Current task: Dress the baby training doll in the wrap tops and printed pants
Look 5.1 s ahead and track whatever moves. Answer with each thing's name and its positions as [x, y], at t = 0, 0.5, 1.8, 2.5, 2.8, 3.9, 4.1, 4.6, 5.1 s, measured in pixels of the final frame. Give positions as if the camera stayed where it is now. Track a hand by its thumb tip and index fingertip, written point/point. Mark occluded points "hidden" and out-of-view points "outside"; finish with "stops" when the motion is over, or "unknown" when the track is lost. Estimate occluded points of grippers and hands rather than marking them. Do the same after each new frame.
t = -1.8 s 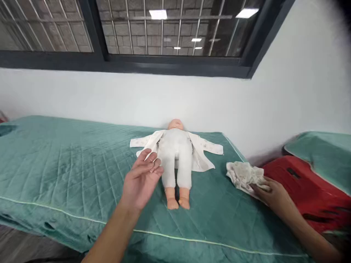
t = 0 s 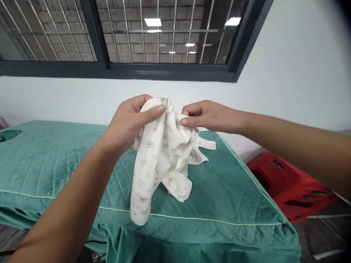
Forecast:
white printed baby pants: [163, 150] [170, 167] [164, 180] [166, 181] [168, 179] [177, 202] [177, 202] [174, 196] [176, 180]
left hand: [167, 107]/[160, 111] [162, 132]/[154, 129] [176, 155]/[179, 149] [173, 166]/[177, 161] [170, 163]/[175, 156] [186, 183]/[186, 186] [188, 183]/[188, 186] [188, 177]/[189, 177] [189, 155]/[189, 157]
right hand: [180, 125]/[187, 123] [185, 120]/[187, 118] [171, 162]/[169, 163] [173, 158]/[170, 155] [177, 161]/[170, 156] [185, 188]/[183, 189] [187, 189]/[183, 188] [191, 183]/[186, 177] [196, 166]/[194, 160]

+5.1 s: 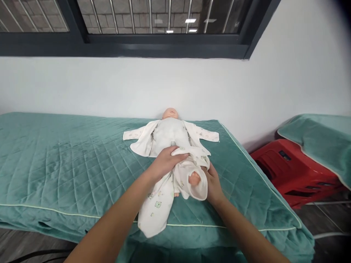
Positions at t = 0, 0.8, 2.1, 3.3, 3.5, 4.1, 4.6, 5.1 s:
white printed baby pants: [174, 181] [170, 170] [173, 168] [174, 162] [172, 161] [175, 161] [174, 161] [177, 172]
left hand: [190, 153]/[190, 154] [171, 151]/[169, 145] [172, 152]/[175, 145] [169, 146]/[172, 142] [165, 142]/[167, 139] [170, 150]/[173, 147] [166, 144]/[168, 140] [169, 165]/[173, 160]
right hand: [198, 164]/[196, 156] [184, 153]/[184, 141] [172, 142]/[168, 142] [169, 142]/[165, 141] [168, 154]/[162, 149] [170, 143]/[165, 140] [171, 152]/[163, 147] [169, 159]/[168, 159]

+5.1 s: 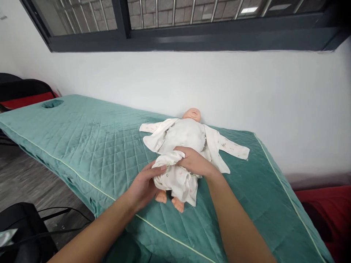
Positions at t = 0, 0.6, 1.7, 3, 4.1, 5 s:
white printed baby pants: [177, 177] [174, 189] [173, 182] [179, 170] [177, 169] [178, 163]
left hand: [168, 167]/[176, 162] [162, 202]/[160, 195] [155, 173]/[156, 170] [159, 158]/[162, 156] [161, 147]/[166, 146] [171, 133]/[168, 136]
right hand: [173, 161]/[172, 160] [174, 169]/[172, 168] [172, 168]/[172, 167] [204, 140]/[207, 143] [189, 152]/[188, 147] [203, 143]/[206, 143]

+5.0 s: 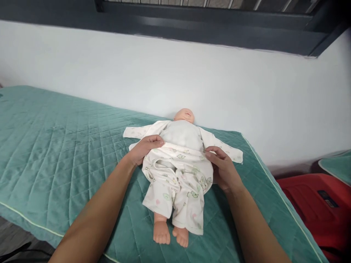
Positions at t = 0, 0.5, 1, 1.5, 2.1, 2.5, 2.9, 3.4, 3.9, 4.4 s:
left hand: [165, 143]/[161, 146] [163, 149]/[162, 150] [160, 162]/[162, 155] [160, 161]/[162, 156] [160, 157]/[161, 153] [162, 163]/[162, 156] [160, 153]/[161, 150] [170, 156]/[174, 145] [170, 154]/[174, 139] [164, 150]/[163, 145]
right hand: [204, 153]/[205, 152] [198, 162]/[200, 161] [199, 164]/[199, 162] [194, 166]/[195, 161] [196, 163]/[198, 164] [195, 165]/[193, 162] [199, 163]/[198, 160] [193, 162]/[193, 155] [195, 161]/[191, 152] [198, 160]/[198, 157]

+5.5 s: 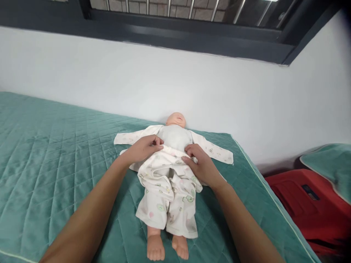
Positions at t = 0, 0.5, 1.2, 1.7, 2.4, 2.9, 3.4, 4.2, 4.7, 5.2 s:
left hand: [164, 146]/[159, 148] [160, 137]/[157, 140] [157, 150]/[155, 151] [154, 156]/[154, 154] [152, 148]/[153, 147] [158, 151]/[163, 148] unknown
right hand: [185, 156]/[191, 158] [192, 143]/[194, 146] [193, 157]/[192, 158] [191, 160]/[193, 161] [192, 155]/[191, 154] [188, 156]/[187, 153] [189, 151]/[187, 148] unknown

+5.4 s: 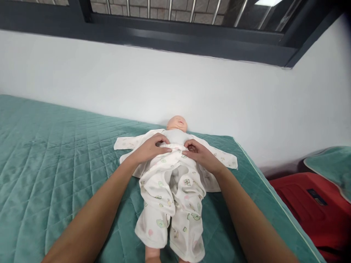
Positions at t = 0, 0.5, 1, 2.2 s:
white printed baby pants: [172, 196] [174, 186] stops
left hand: [172, 149]/[170, 145] [171, 133]/[168, 136] [165, 139]/[162, 143] [158, 146]/[160, 144]
right hand: [184, 151]/[186, 148] [184, 137]/[186, 141] [194, 142]/[195, 145] [193, 156]/[192, 154]

